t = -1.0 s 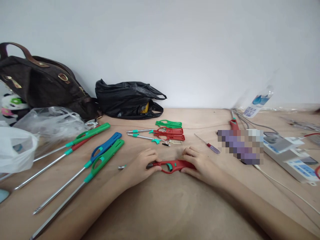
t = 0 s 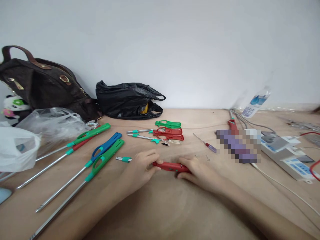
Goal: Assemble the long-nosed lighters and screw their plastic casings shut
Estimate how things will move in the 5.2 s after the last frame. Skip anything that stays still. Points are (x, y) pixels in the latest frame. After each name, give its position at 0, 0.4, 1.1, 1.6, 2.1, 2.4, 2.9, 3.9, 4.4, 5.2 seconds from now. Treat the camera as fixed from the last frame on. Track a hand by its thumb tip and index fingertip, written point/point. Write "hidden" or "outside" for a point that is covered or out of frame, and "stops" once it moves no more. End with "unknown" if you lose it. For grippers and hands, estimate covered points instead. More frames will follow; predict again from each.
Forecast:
red long-nosed lighter: (167, 167) (167, 170) (169, 159) (170, 156) (168, 162) (169, 163) (169, 165) (169, 164) (170, 169) (174, 168)
left hand: (155, 166)/(159, 168) (158, 167)/(161, 172) (148, 147)/(148, 142) (147, 143)/(144, 142) (165, 160)/(159, 158) (165, 163)/(158, 158) (166, 158)/(158, 164) (169, 155)/(160, 161) (165, 165)/(168, 164) (170, 173)/(174, 171)
right hand: (179, 176)/(179, 171) (171, 176)/(180, 173) (176, 166)/(185, 165) (178, 164)/(185, 166) (176, 170)/(183, 172) (175, 172)/(182, 172) (175, 173)/(181, 174) (168, 173)/(174, 183) (171, 177)/(174, 173) (196, 151)/(192, 156)

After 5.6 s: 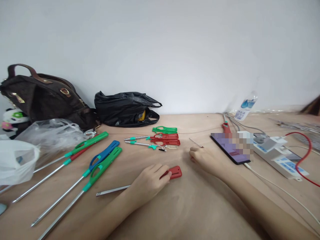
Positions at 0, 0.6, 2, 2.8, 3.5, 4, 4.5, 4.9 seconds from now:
small purple-handled screwdriver: (199, 145) (199, 145) (199, 145) (199, 131) (184, 154) (183, 155) (182, 157) (179, 160)
right hand: (196, 157)/(195, 162) (175, 166)/(176, 169) (175, 169)/(178, 166) (202, 135)/(204, 134) (189, 150)/(189, 153) (188, 151)/(187, 155) (185, 158)/(182, 152) (184, 161)/(177, 159)

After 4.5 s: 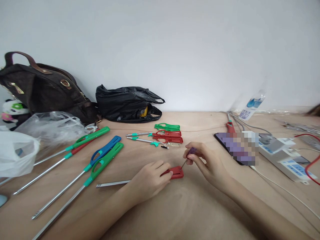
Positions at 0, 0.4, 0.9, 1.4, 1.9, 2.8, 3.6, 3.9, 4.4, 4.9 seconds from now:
small purple-handled screwdriver: (190, 155) (188, 158) (185, 157) (184, 162) (184, 161) (183, 162) (183, 157) (183, 159) (183, 161) (184, 158)
right hand: (190, 156)/(186, 150) (189, 159)/(182, 157) (187, 155)/(183, 156) (182, 155)/(187, 157) (186, 152)/(190, 154) (183, 152)/(187, 155) (186, 149)/(184, 152) (182, 150)/(187, 153) (180, 153)/(186, 155) (185, 154)/(188, 154)

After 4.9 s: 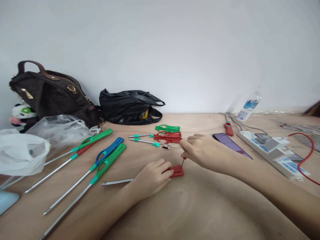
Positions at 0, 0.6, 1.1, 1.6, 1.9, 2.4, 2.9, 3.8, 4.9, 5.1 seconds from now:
left hand: (171, 177)/(171, 177) (171, 177)/(171, 177) (171, 177)/(172, 177) (171, 177)/(171, 177) (171, 177)/(170, 177) (171, 176)/(171, 177) (171, 177)/(171, 177) (170, 176)/(171, 176) (167, 184)/(172, 180) (167, 183)/(172, 179)

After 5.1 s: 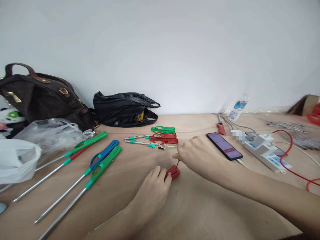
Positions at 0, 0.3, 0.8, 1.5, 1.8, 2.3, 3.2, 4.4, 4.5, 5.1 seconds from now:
red long-nosed lighter: (172, 173) (173, 173) (165, 167) (128, 147) (127, 146) (115, 161) stops
small purple-handled screwdriver: (178, 161) (181, 161) (191, 133) (194, 144) (190, 146) (189, 144) stops
red lighter casing half: (166, 141) (166, 141) (166, 141) (166, 141) (166, 141) (166, 141) (169, 149) (171, 171) stops
metal lighter nozzle with wired igniter: (142, 143) (142, 143) (142, 143) (142, 143) (142, 143) (146, 144) (159, 152) (155, 180) (153, 180) (152, 176)
green plastic trigger: (153, 145) (153, 145) (153, 145) (153, 145) (153, 145) (153, 145) (157, 154) (153, 187) stops
left hand: (163, 184)/(168, 179) (164, 183)/(169, 178) (155, 178)/(160, 177) (122, 154)/(126, 155) (124, 151)/(127, 149) (138, 154)/(143, 145) (145, 155)/(155, 151) (149, 189)/(147, 186) (144, 189)/(145, 185) (140, 178)/(144, 181)
right hand: (178, 153)/(187, 154) (181, 153)/(188, 157) (192, 128)/(198, 137) (195, 144)/(199, 148) (192, 149)/(196, 152) (192, 143)/(194, 147) (179, 157)/(177, 154) (188, 182)/(186, 178) (188, 182)/(186, 179) (186, 174)/(185, 174)

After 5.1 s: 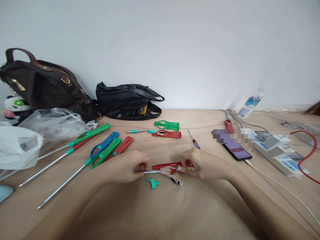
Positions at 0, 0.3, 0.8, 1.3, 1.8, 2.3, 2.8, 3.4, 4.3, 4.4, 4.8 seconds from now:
metal lighter nozzle with wired igniter: (152, 172) (152, 166) (151, 165) (152, 166) (153, 165) (155, 161) (154, 162) (156, 161) (158, 161) stops
green plastic trigger: (153, 183) (153, 183) (153, 183) (153, 183) (153, 183) (153, 183) (153, 183) (153, 183) (159, 171) (160, 169) (164, 165)
left hand: (141, 173)/(144, 176) (141, 169)/(145, 171) (140, 168)/(143, 170) (141, 169)/(145, 169) (153, 170)/(152, 169) (152, 163)/(153, 165) (151, 164)/(153, 163) (150, 161)/(150, 168) unknown
right hand: (188, 172)/(187, 171) (190, 164)/(187, 164) (185, 164)/(184, 165) (185, 165)/(182, 166) (185, 165)/(183, 165) (183, 159)/(182, 164) (181, 159)/(182, 162) (174, 167)/(172, 164) (178, 167)/(178, 168) (179, 164)/(178, 167) (179, 163)/(179, 166)

